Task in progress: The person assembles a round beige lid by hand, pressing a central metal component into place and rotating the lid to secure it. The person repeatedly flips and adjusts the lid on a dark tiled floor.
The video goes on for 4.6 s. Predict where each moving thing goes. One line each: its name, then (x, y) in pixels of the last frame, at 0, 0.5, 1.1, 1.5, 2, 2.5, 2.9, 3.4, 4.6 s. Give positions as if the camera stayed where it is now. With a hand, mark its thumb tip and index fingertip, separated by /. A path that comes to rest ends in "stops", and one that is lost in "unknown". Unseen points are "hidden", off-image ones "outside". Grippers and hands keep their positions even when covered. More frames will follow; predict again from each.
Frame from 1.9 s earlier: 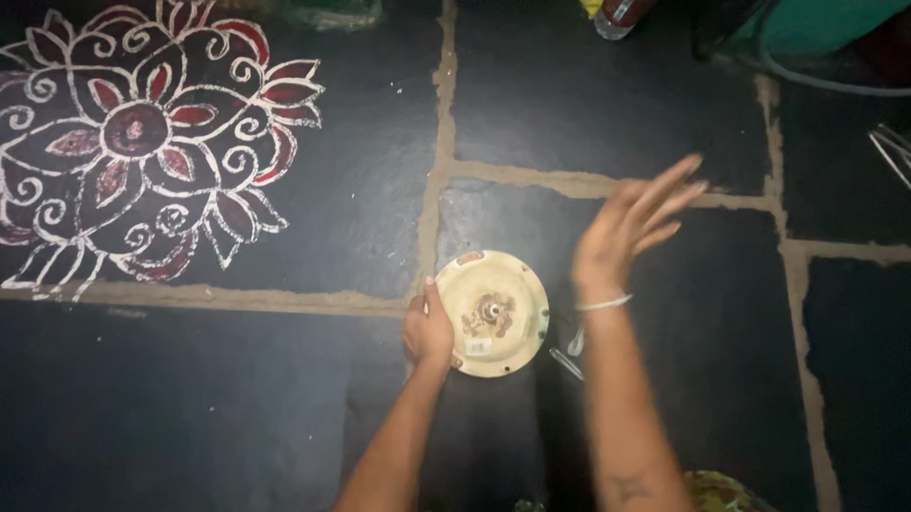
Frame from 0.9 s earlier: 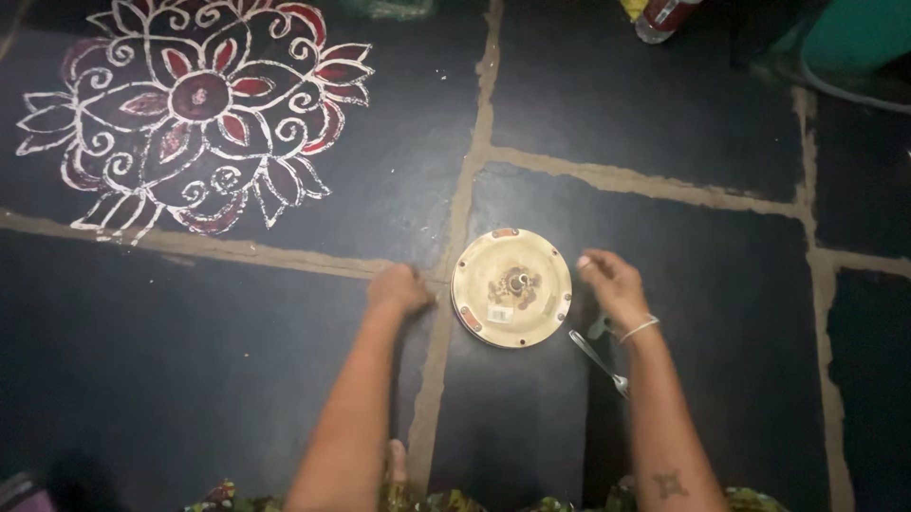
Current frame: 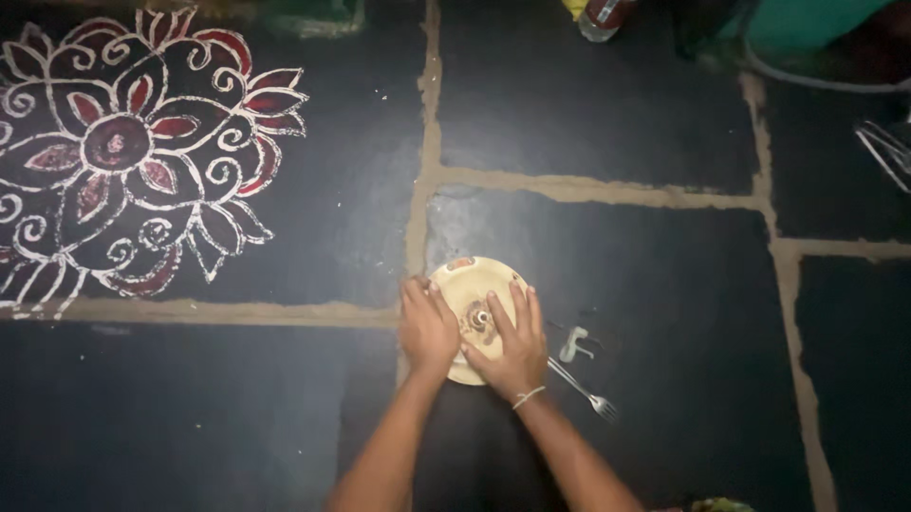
small metal screw: hidden hidden (515, 296) (579, 283) (539, 267) (531, 267) (525, 267) (516, 267) (514, 264)
left hand: (435, 288)/(426, 284) (432, 281)/(423, 275) (511, 268)/(505, 261) (517, 306)/(492, 252) (515, 322)/(487, 271) (512, 324)/(486, 274) (513, 324)/(486, 275) (514, 323)/(489, 273) (522, 319)/(494, 272)
right hand: (466, 346)/(490, 294) (462, 334)/(487, 284) (523, 298)/(531, 267) (576, 279)/(577, 268) (540, 271)/(544, 263) (517, 272)/(513, 267) (509, 271)/(511, 268) (523, 270)/(523, 264) (600, 322)/(599, 313)

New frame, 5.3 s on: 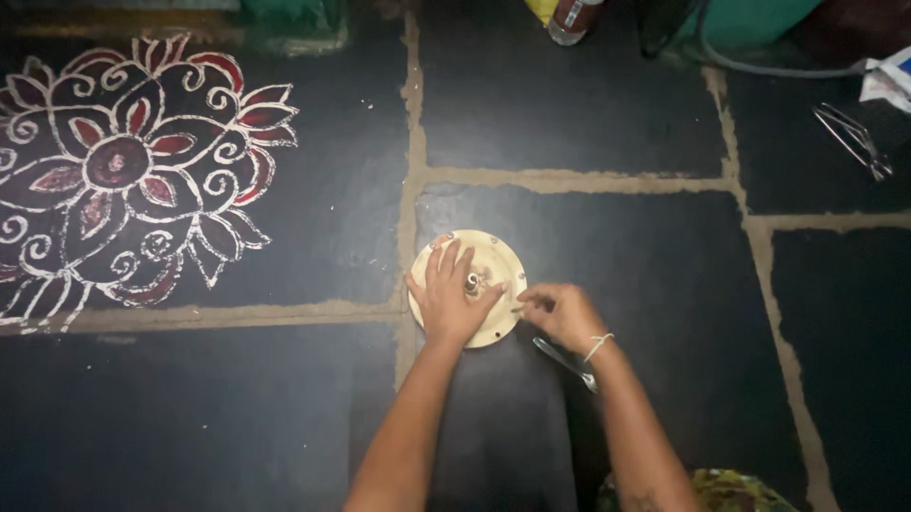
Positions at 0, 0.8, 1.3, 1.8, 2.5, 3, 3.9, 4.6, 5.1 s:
small metal screw: (518, 307) (499, 341) (497, 339) (504, 332) (509, 289) (513, 257) stops
left hand: (504, 290)/(469, 252) (502, 292)/(471, 252) (502, 290)/(470, 251) (502, 291)/(471, 249) (504, 290)/(473, 249) (504, 290)/(474, 247) (413, 258)/(406, 252) (422, 318)/(410, 302) (421, 288)/(410, 284)
right hand: (524, 312)/(521, 301) (502, 338)/(503, 334) (494, 335)/(508, 332) (508, 326)/(522, 334) (497, 327)/(510, 332) (553, 308)/(556, 301) (534, 307)/(536, 307) (537, 269)/(541, 269) (535, 283)/(537, 284)

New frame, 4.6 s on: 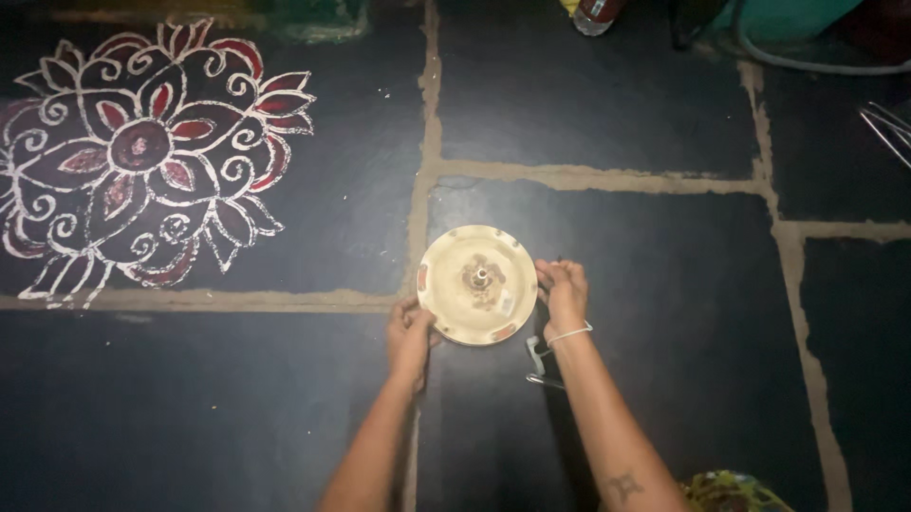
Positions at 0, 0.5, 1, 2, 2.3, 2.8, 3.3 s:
left hand: (430, 313)/(419, 296) (430, 282)/(420, 278) stops
right hand: (551, 266)/(554, 266) (548, 281)/(550, 281) (501, 331)/(500, 321) (485, 346)/(484, 339) (487, 344)/(483, 342) (511, 320)/(509, 310) (557, 354)/(555, 345)

